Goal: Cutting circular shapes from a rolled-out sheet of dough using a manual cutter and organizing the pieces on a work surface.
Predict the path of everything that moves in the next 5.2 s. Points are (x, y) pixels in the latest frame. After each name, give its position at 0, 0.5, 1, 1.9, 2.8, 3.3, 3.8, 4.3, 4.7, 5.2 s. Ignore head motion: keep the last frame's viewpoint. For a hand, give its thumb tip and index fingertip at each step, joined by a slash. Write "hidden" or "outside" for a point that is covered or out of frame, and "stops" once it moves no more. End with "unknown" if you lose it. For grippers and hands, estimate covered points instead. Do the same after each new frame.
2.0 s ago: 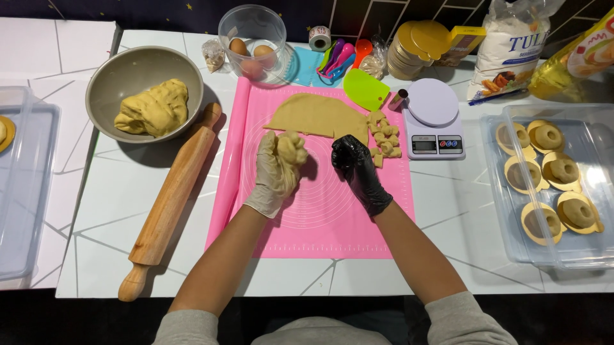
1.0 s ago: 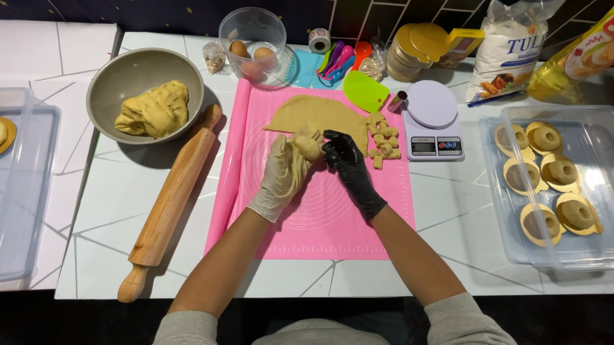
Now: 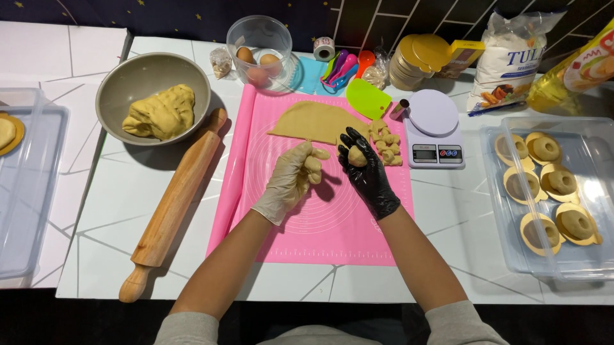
small ball of dough: (357, 156) (362, 161) (359, 157) (316, 157) (300, 153) (354, 146) (364, 157) stops
left hand: (305, 141)/(324, 146) (300, 142)/(326, 154) (297, 134)/(327, 152) (293, 139)/(313, 137) (287, 130)/(305, 132) (295, 136)/(315, 138) (295, 142)/(317, 145) (291, 139)/(317, 140) (293, 138)/(312, 133) (295, 135)/(313, 135)
right hand: (358, 140)/(350, 130) (367, 138)/(361, 149) (357, 140)/(349, 131) (317, 167)/(330, 136) (335, 151)/(332, 144) (360, 135)/(346, 134) (367, 136)/(360, 135) (366, 136)/(355, 140) (369, 135)/(362, 152) (368, 139)/(351, 139)

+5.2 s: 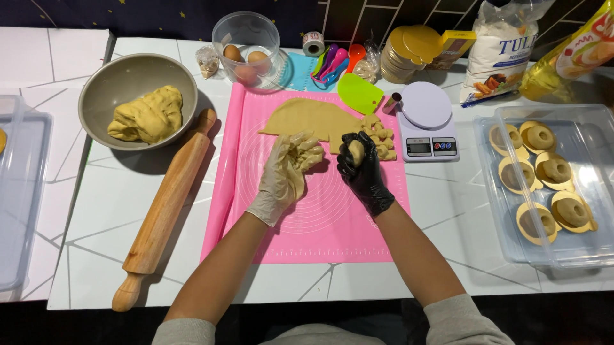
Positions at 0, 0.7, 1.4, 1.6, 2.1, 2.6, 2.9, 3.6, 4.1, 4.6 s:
small ball of dough: (356, 151) (291, 156) (283, 158) (301, 149) (358, 149) (356, 154) (354, 154) (359, 154) (347, 154) (322, 151)
left hand: (286, 134)/(305, 133) (283, 133)/(296, 134) (272, 131)/(287, 146) (290, 138)/(306, 130) (289, 137)/(312, 137) (300, 142)/(319, 141) (297, 144)/(317, 141) (297, 140)/(310, 131) (297, 141)/(309, 133) (312, 147)/(323, 137)
right hand: (361, 136)/(344, 136) (320, 155)/(329, 131) (334, 148)/(332, 137) (321, 152)/(325, 135) (367, 130)/(347, 133) (358, 136)/(349, 127) (356, 140)/(350, 126) (362, 130)/(352, 145) (352, 136)/(340, 137) (320, 155)/(332, 126)

